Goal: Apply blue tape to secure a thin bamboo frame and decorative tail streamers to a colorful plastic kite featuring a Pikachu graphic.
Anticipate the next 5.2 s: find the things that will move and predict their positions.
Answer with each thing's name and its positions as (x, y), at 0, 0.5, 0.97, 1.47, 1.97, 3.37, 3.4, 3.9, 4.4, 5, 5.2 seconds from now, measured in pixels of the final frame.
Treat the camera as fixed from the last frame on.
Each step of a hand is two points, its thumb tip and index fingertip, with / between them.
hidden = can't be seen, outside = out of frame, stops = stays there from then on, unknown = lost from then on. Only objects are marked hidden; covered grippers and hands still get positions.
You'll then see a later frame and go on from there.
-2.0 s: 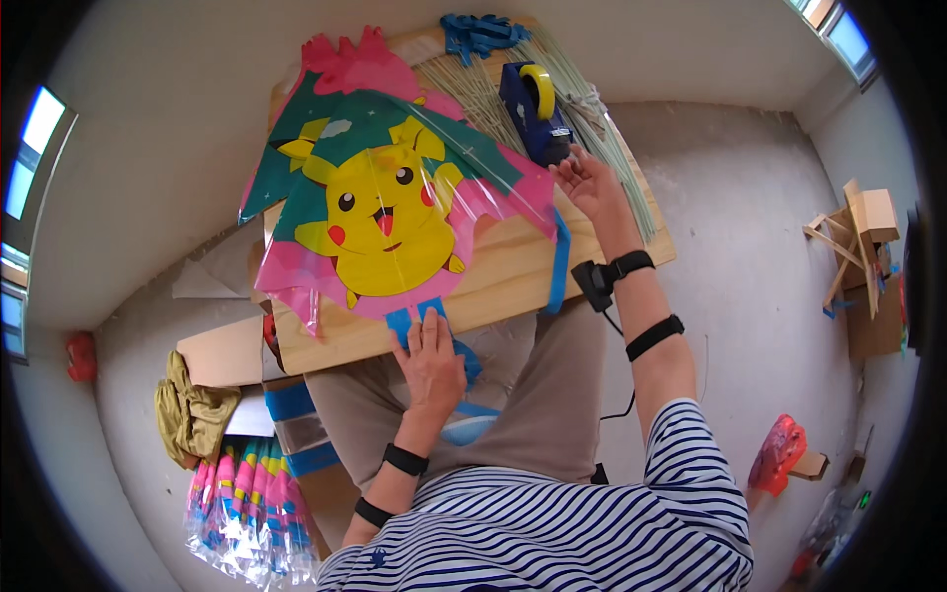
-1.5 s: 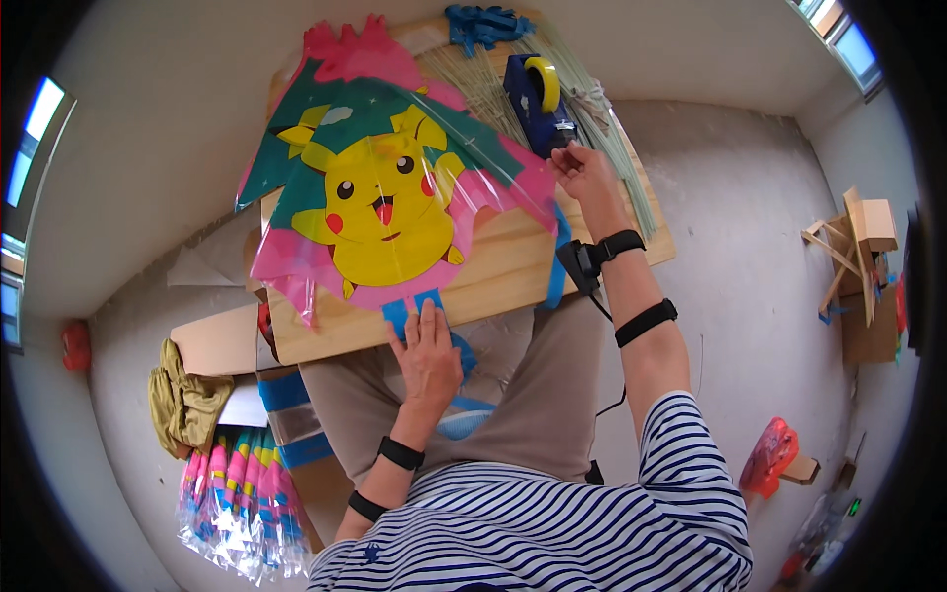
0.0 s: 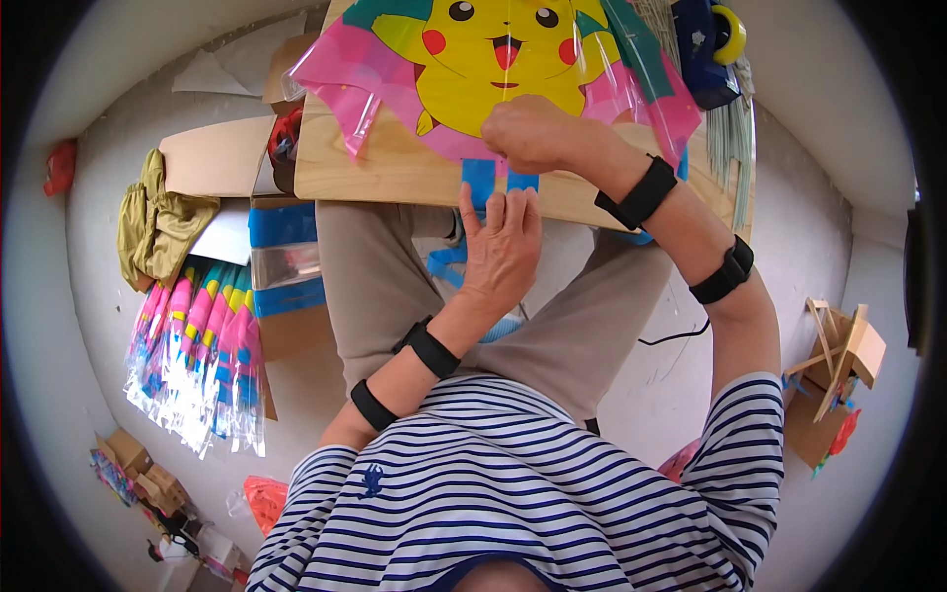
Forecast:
piece of clear tape: (500, 161) (501, 162) (503, 158) (513, 144) (505, 160) stops
right hand: (516, 150)/(514, 150) (517, 151)/(513, 150) (522, 143)/(516, 140) (526, 109)/(526, 93) (514, 162)/(522, 152) (521, 150)/(526, 143) (522, 150)/(527, 142) (514, 153)/(527, 145) (522, 154)/(534, 150) stops

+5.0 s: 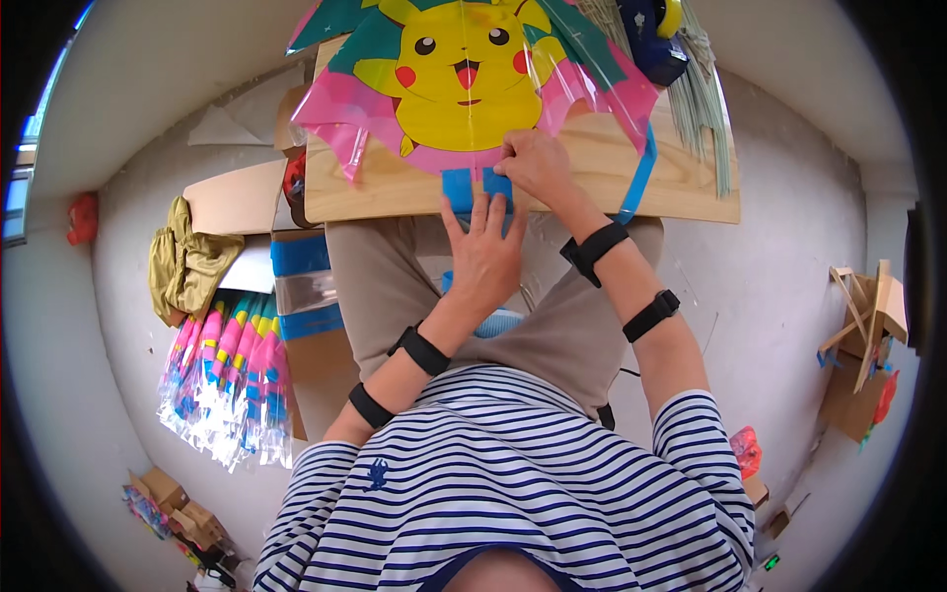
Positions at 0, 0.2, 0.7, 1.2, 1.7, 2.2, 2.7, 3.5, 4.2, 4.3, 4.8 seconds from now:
piece of clear tape: hidden hidden hidden hidden (669, 63) (665, 93) (658, 74) (661, 81) (538, 136) (510, 150) (485, 165)
left hand: (513, 250)/(513, 202) (508, 238)/(505, 189) (503, 236)/(500, 190) (497, 240)/(496, 196) stops
right hand: (498, 167)/(511, 159) (499, 163)/(512, 157) (505, 157)/(512, 154) (680, 52)/(683, 58) (676, 48)/(674, 56) (685, 90)/(674, 95) (673, 72)/(667, 73) (670, 73)/(667, 77) (546, 122)/(547, 119) (527, 140)/(528, 137) (511, 153)/(505, 152)

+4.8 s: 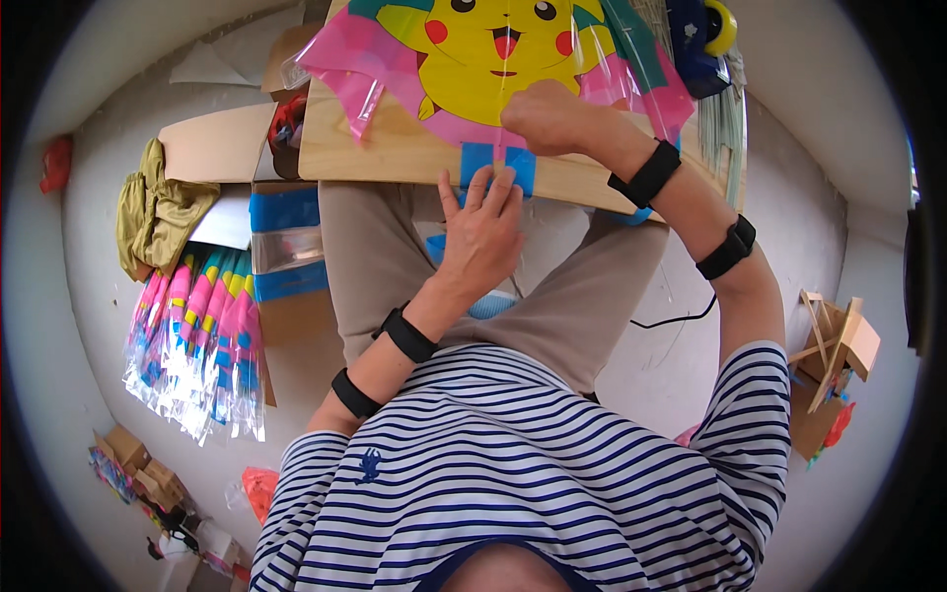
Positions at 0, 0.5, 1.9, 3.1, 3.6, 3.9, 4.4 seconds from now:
piece of clear tape: (506, 141) (505, 141) (506, 141) (506, 141) (511, 142) (517, 149) (524, 149)
left hand: (516, 234)/(516, 194) (532, 233)/(525, 205) (536, 228)/(527, 206) (518, 212)/(517, 184) (519, 213)/(518, 188) (517, 212)/(516, 185) (510, 191)/(511, 168)
right hand: (537, 133)/(529, 131) (533, 135)/(528, 131) (535, 131)/(529, 127) (536, 129)/(531, 126) (539, 129)/(537, 126) (547, 153)/(551, 149) (549, 155)/(550, 151)

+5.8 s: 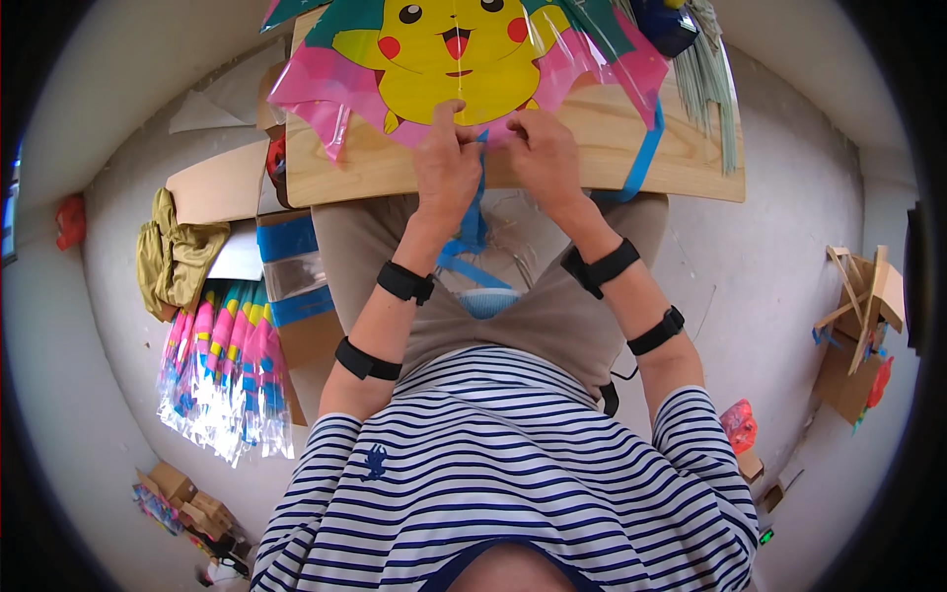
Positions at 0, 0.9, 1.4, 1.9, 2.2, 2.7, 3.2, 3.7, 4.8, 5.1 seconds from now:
blue plastic tail streamer: (478, 185) (442, 165) (445, 169) (513, 238) (519, 255) (512, 245) (488, 243) (492, 258) (508, 250) (509, 251)
piece of clear tape: (487, 136) (435, 119) (430, 126) (447, 195) (475, 216) (460, 208) (478, 219) (483, 230) (484, 229) (482, 237)
left hand: (473, 140)/(464, 117) (429, 124)/(415, 106) (418, 136)/(407, 117) (378, 147)/(367, 133) (408, 178)/(432, 168) (438, 208)/(446, 200) (454, 216)/(448, 216) (460, 235)/(457, 232) (471, 243)/(467, 232) (472, 239)/(471, 238)
right hand: (511, 140)/(512, 124) (497, 142)/(502, 132) (486, 149)/(498, 129) (528, 251)/(528, 246) (552, 268)/(537, 266) (538, 247)/(532, 255) (507, 245)/(513, 212) (514, 238)/(501, 225) (515, 213)/(513, 223) (519, 209)/(521, 217)

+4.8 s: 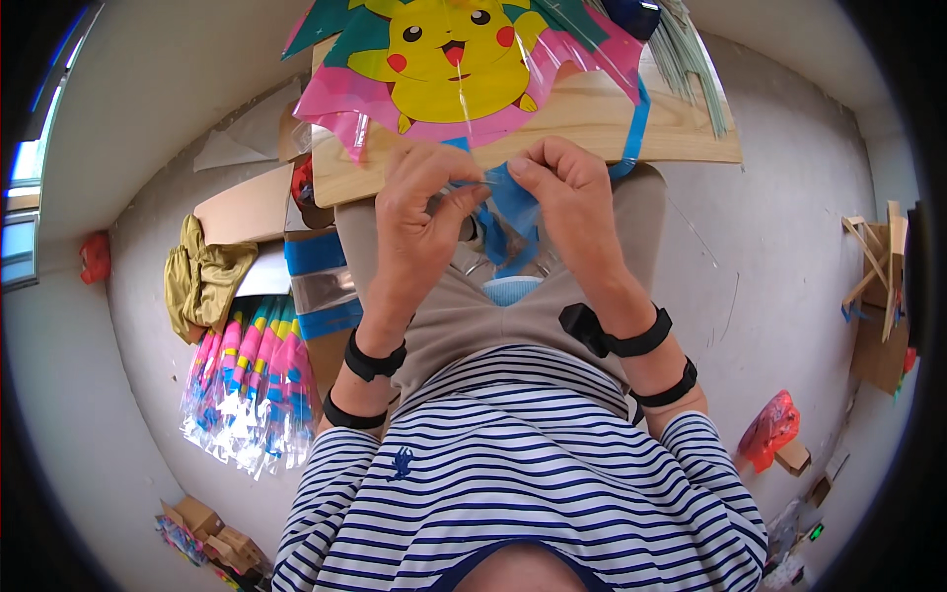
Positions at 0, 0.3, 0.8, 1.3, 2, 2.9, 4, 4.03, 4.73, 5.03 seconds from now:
blue plastic tail streamer: (513, 197) (514, 196) (577, 162) (577, 180) (571, 247) (579, 256) (568, 248) stops
piece of clear tape: (490, 181) (488, 182) (460, 191) (502, 187) (524, 206) hidden hidden hidden (527, 192) (534, 193)
left hand: (480, 195)/(475, 181) (479, 188)/(477, 180) (443, 193)/(438, 190) (484, 196)/(485, 185) (513, 187)/(509, 183) (516, 147)/(536, 140) (520, 159)/(544, 154) (522, 158)/(546, 155) (509, 179)/(516, 179) (498, 172)/(503, 166)
right hand: (515, 163)/(516, 175) (519, 160)/(522, 170) (585, 126)/(578, 135) (592, 155)/(587, 162) (575, 231)/(579, 233) (584, 244)/(587, 248) (572, 235)/(577, 237) (573, 234)/(577, 236) stops

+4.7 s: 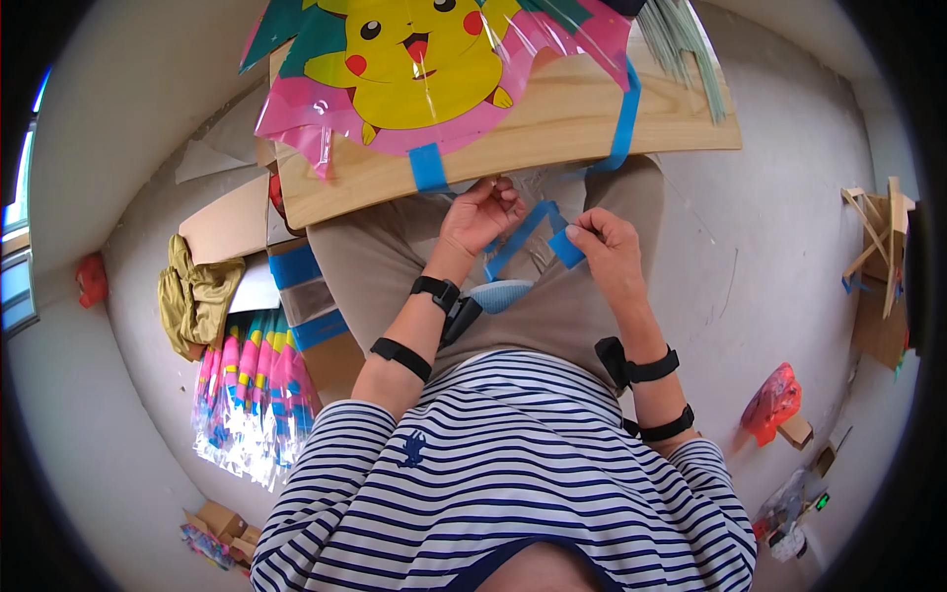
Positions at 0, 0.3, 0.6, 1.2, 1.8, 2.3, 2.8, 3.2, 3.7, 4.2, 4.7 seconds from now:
blue plastic tail streamer: (565, 246) (559, 247) (556, 250) (555, 251) (539, 242) (553, 259) (535, 261) (528, 268) (575, 236) (602, 249) (625, 264)
piece of clear tape: (511, 189) (517, 191) (525, 193) (538, 196) (549, 202) (559, 216) (546, 226) (521, 207) hidden hidden hidden
left hand: (489, 177)/(498, 176) (477, 170)/(483, 162) (487, 165)/(496, 154) (514, 166)/(520, 164) (537, 196)/(537, 198) (525, 199)/(526, 190) (539, 227)/(547, 209) (496, 177)/(496, 170) (498, 211)/(501, 209) (510, 209)/(516, 222) (516, 202)/(524, 211)
right hand: (571, 230)/(576, 233) (564, 232)/(569, 234) (561, 233)/(566, 238) (560, 235)/(565, 236) (560, 237)/(561, 234) (568, 244)/(569, 242) (551, 244)/(553, 239) (540, 258)/(540, 250) (606, 236)/(606, 232) (650, 247)/(648, 237) (685, 265)/(680, 256)

